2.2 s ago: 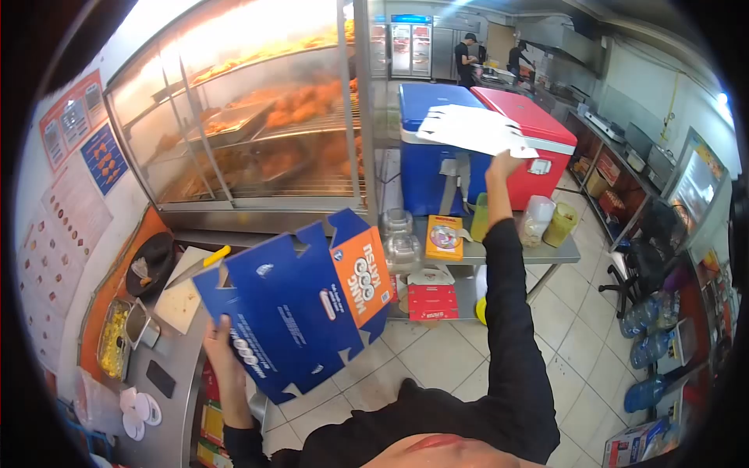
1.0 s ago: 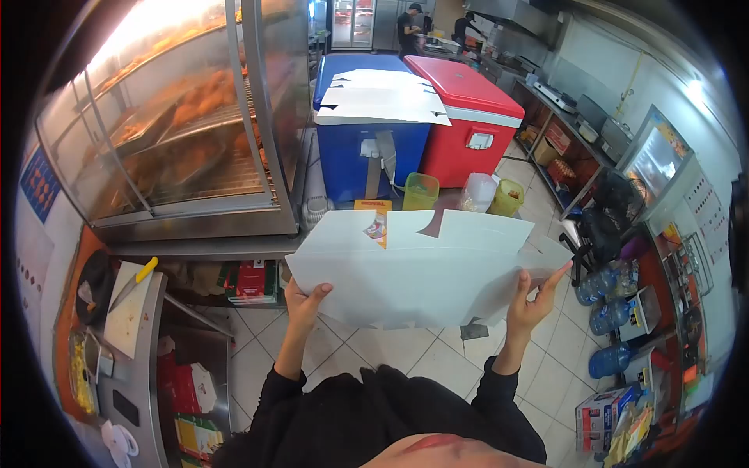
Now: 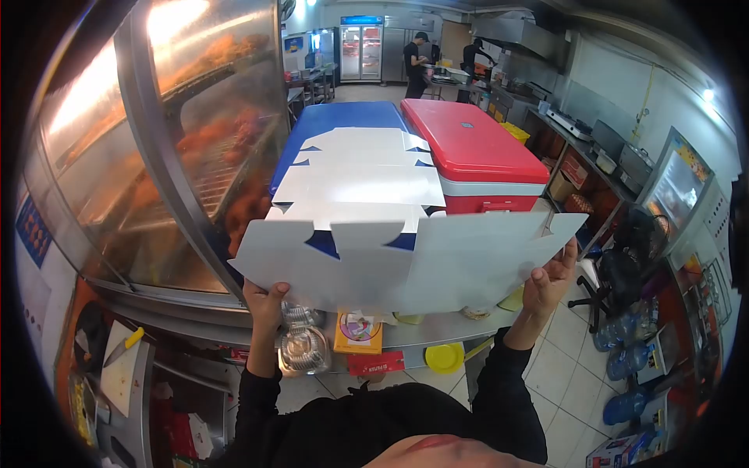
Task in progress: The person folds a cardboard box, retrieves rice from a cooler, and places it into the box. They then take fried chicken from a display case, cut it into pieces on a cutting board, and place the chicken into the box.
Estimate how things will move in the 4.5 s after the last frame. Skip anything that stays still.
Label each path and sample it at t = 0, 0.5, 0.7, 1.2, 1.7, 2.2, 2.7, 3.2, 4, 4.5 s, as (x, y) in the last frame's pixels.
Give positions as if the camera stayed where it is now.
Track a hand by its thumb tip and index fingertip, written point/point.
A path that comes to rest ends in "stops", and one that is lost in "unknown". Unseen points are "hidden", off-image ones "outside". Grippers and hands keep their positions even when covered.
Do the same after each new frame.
blue and orange cardboard box: (404, 264) (393, 201) (407, 153) (390, 153) (217, 152) (110, 421) (102, 443) hidden hidden hidden
blue and orange cardboard box: hidden hidden hidden (415, 219) (356, 208) (356, 208) (356, 208) hidden hidden hidden
left hand: (284, 280)/(265, 254) (286, 238)/(255, 220) (309, 116)/(294, 107) (374, 120)/(370, 104) (185, 143)/(214, 121) (146, 462)/(126, 432) outside/(165, 462) outside unknown
right hand: (530, 269)/(564, 227) (512, 208)/(544, 199) (517, 143)/(515, 134) (473, 133)/(465, 124) (357, 244)/(331, 240) outside outside unknown

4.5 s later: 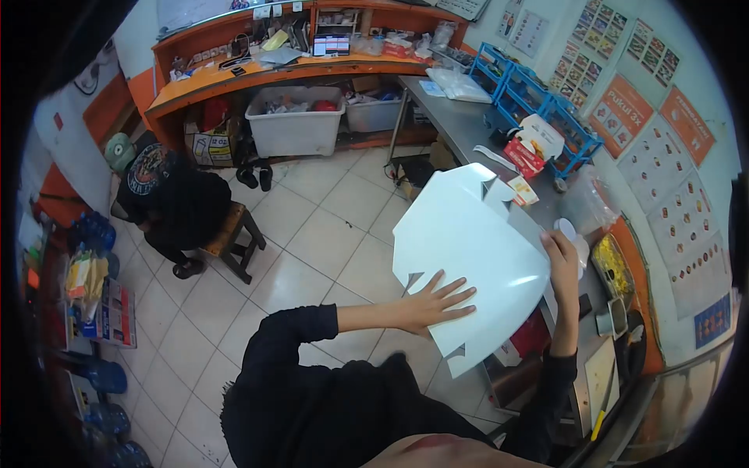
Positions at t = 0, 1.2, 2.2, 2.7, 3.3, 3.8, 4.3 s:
blue and orange cardboard box: (474, 260) (392, 32) (341, 14) (326, 8) (305, 23) (314, 19) (317, 16)
left hand: (435, 326)/(473, 302) (399, 48)/(396, 46) (355, 23)/(351, 23) (334, 18)/(330, 16) (298, 16)/(292, 19) (310, 14)/(309, 9) (316, 11)/(315, 6)
right hand: (544, 234)/(541, 234) (402, 68)/(401, 62) (362, 32)/(360, 28) (344, 24)/(340, 18) (392, 39)/(396, 36) (407, 40)/(409, 40) (422, 52)/(426, 51)

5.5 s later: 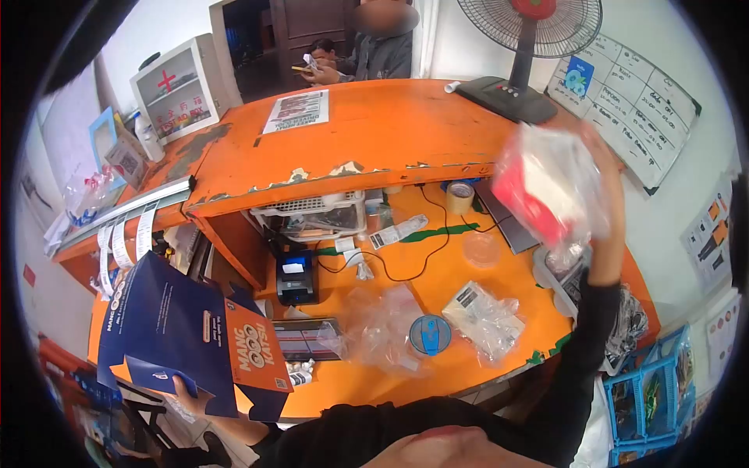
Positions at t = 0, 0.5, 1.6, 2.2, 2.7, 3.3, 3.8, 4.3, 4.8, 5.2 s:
blue and orange cardboard box: (193, 339) (186, 366) (195, 327) (196, 337) (204, 333) (266, 250) (209, 294) (172, 350) outside hidden
red food box in plastic bag: (548, 187) (387, 89) (401, 87) (390, 87) (386, 93) (389, 91) (389, 91) (389, 91) (389, 91) hidden
left hand: (171, 378)/(165, 364) (181, 402)/(176, 388) (207, 393)/(195, 371) (205, 398)/(192, 384) (207, 390)/(200, 378) (268, 329)/(248, 303) (261, 375)/(240, 343) (213, 418)/(202, 390) outside unknown
right hand: (585, 136)/(574, 127) (371, 64)/(377, 45) (321, 365)/(294, 359) (368, 85)/(378, 53) (373, 99)/(380, 72) (350, 373)/(333, 368) (295, 399)/(273, 398) (239, 451)/(219, 441) outside unknown

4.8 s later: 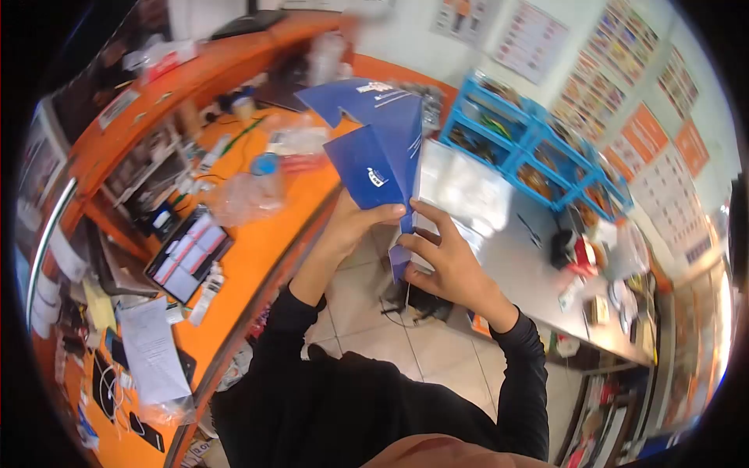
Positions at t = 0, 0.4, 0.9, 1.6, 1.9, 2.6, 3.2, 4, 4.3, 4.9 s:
blue and orange cardboard box: (380, 146) (621, 266) (661, 305) (679, 330) (675, 365) (676, 388) (678, 405) (662, 409) (667, 400) (660, 400)
left hand: (401, 206)/(398, 176) (585, 292)/(584, 279) (625, 309)/(626, 301) (652, 342)/(651, 347) (651, 381)/(651, 382) (655, 402)/(659, 402) (661, 423)/(665, 422) (663, 400)/(668, 399) (655, 406)/(653, 403) (649, 398)/(649, 394)
right hand: (414, 264)/(401, 239) (565, 326)/(573, 313) (609, 340)/(621, 329) (643, 361)/(655, 355) (647, 387)/(657, 382) (666, 405)/(669, 403) (667, 422)/(676, 422) (649, 423)/(657, 418) (649, 415)/(657, 408) (660, 399)/(662, 398)

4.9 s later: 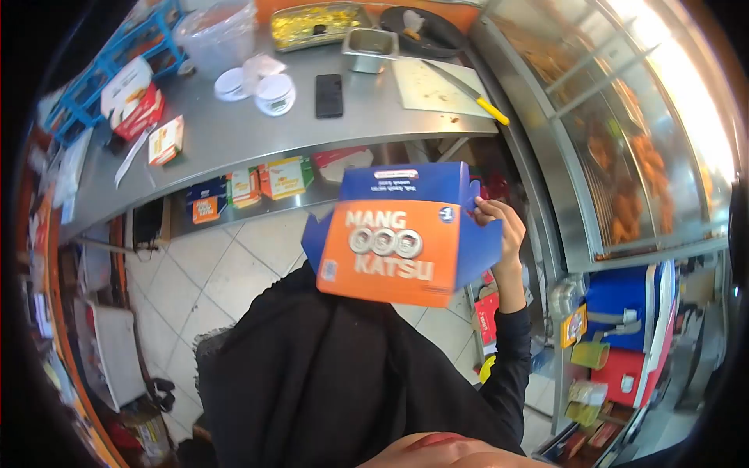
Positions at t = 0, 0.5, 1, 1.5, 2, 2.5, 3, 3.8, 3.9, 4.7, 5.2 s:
blue and orange cardboard box: (398, 234) (330, 205) (246, 121) (204, 99) stops
blue and orange cardboard box: hidden hidden hidden hidden (672, 311) (663, 327) (665, 308) (644, 216) (632, 212) (563, 259) (564, 353)
left hand: (432, 219)/(434, 204) (369, 177)/(367, 153) (244, 168)/(240, 137) (202, 138)/(207, 125) (391, 179)/(400, 171) (484, 213)/(492, 212) (489, 214)/(498, 215) (599, 256)/(599, 257) (592, 237)/(593, 238) (510, 214)/(509, 203) (541, 341)/(551, 345)
right hand: (471, 214)/(477, 212) (375, 167)/(384, 166) (274, 106)/(276, 109) (386, 112)/(391, 108) (658, 287)/(667, 287) (655, 342)/(657, 341) (665, 325)/(665, 331) (596, 283)/(612, 273) (592, 290)/(610, 287) (561, 323)/(573, 311) (525, 400)/(538, 398)

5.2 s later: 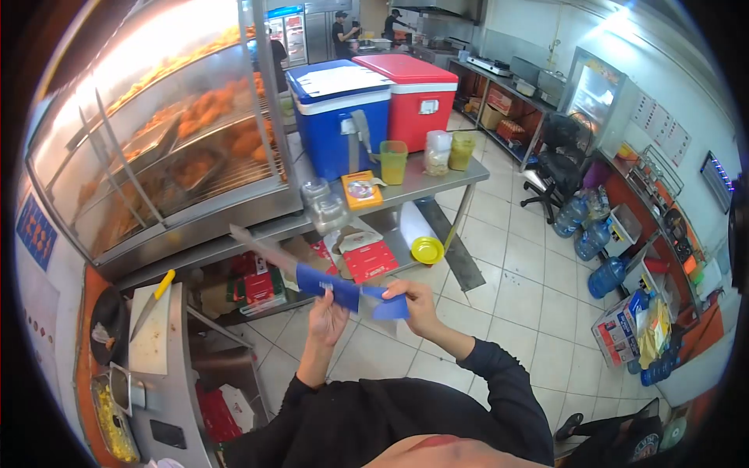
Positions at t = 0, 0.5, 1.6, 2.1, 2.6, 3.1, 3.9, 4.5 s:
blue and orange cardboard box: (322, 281) (392, 249) (318, 318) (279, 292) (235, 316) (230, 356) (232, 328) (255, 299)
left hand: (324, 290)/(331, 276) (437, 260)/(437, 251) (366, 295)/(359, 283) (329, 311)/(315, 260) (272, 313)/(275, 301) (269, 331)/(265, 315) (252, 308)/(257, 286) (292, 333)/(285, 318)
right hand: (388, 305)/(379, 298) (454, 257)/(452, 244) (374, 277)/(372, 266) (344, 289)/(318, 265) (279, 331)/(254, 293) (259, 301)/(251, 297) (273, 315)/(250, 297) (268, 252)/(263, 246)

